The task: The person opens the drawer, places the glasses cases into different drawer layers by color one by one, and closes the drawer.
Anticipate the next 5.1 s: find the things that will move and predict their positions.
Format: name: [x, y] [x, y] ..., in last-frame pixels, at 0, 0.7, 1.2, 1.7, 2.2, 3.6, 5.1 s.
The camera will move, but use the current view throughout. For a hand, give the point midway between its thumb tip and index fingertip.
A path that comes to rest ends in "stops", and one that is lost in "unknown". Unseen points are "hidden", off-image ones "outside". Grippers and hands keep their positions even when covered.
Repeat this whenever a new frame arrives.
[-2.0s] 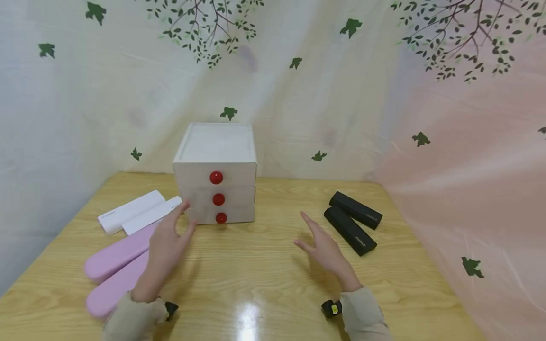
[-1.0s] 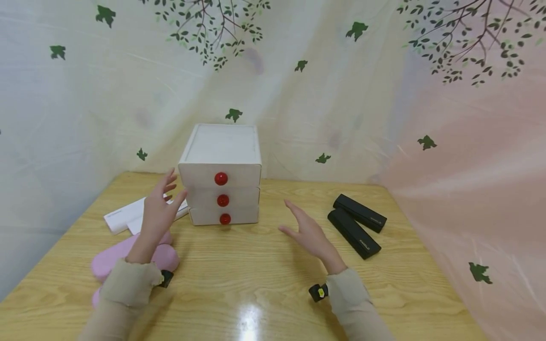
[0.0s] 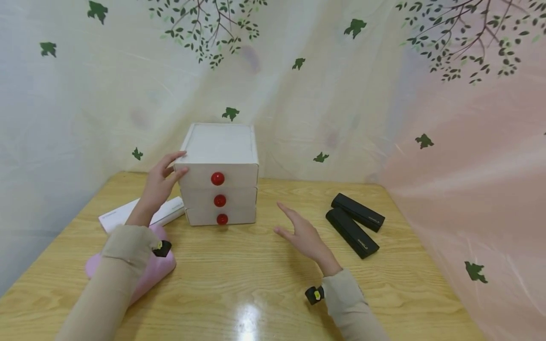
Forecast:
white three-drawer cabinet: [218, 173] [218, 173] [219, 173] [228, 177] [242, 182] [274, 190] [274, 192]
white drawer with red knob: [218, 176] [218, 176] [219, 177] [227, 181] [242, 188] [274, 198] [273, 198]
left hand: [188, 160] [189, 162] [189, 162] [197, 166] [210, 171] [243, 180] [233, 189]
right hand: [277, 215] [269, 201] [257, 190] [263, 191] [276, 198] [308, 209] [313, 172]

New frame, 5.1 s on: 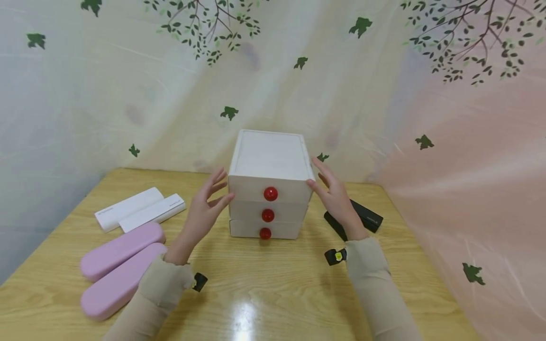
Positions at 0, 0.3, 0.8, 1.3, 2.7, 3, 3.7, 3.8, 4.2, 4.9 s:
white drawer with red knob: [270, 191] [270, 191] [270, 191] [270, 191] [270, 191] [268, 192] [269, 194] [268, 196] [269, 198] [269, 205]
left hand: [229, 181] [227, 191] [241, 201] [260, 202] [273, 195] [273, 196] [273, 201] [273, 203] [272, 210] [271, 226]

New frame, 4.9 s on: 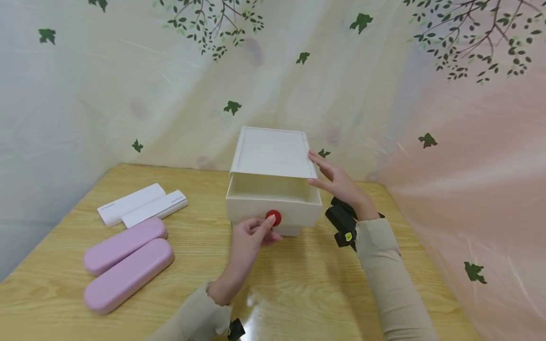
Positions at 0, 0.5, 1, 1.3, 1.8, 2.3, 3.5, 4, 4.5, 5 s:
white drawer with red knob: [274, 202] [274, 207] [274, 210] [274, 212] stops
left hand: [276, 222] [278, 235] [278, 242] [277, 245] [277, 249] [278, 248] [235, 247] [207, 247] [190, 255] [161, 259]

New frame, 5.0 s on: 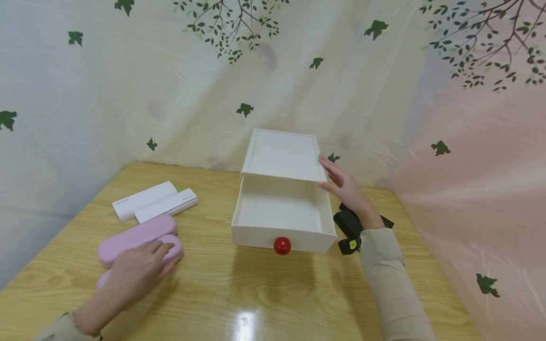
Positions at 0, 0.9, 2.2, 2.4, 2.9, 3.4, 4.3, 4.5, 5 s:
pink glasses case: [140, 268] [140, 268] [142, 266] [144, 258] [153, 236] [162, 213] [182, 192] [192, 187] [229, 189]
left hand: [174, 254] [157, 261] [153, 260] [153, 254] [163, 231] [174, 209] [192, 189] [201, 186] [239, 186]

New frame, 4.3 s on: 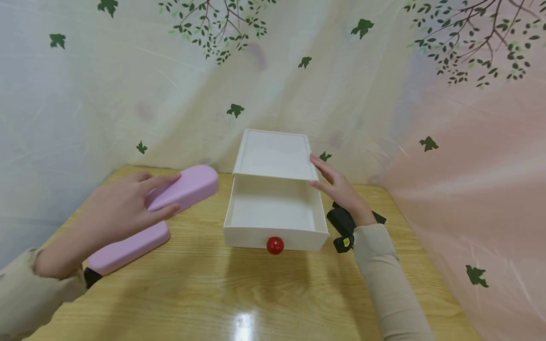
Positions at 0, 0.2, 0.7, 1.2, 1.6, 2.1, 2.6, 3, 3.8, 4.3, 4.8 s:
pink glasses case: [168, 194] [178, 190] [216, 190] [254, 191] [270, 197] [277, 203] [277, 206] [277, 203] [276, 200] [277, 195] [276, 193]
left hand: [181, 191] [190, 188] [229, 187] [264, 192] [276, 200] [283, 205] [286, 208] [284, 202] [273, 202] [273, 192] [272, 191]

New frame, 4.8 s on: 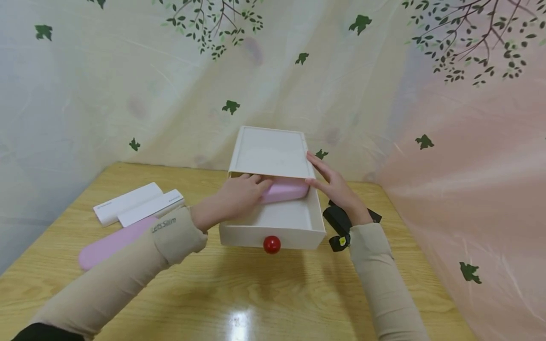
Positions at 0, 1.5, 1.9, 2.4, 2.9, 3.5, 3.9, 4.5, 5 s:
pink glasses case: [119, 242] [119, 242] [119, 242] [119, 242] [119, 242] [122, 246] [123, 248] [136, 225] [159, 203]
left hand: [269, 189] [201, 197] [175, 210] [146, 227] [132, 240] [133, 242] [137, 244] [149, 221] [165, 201]

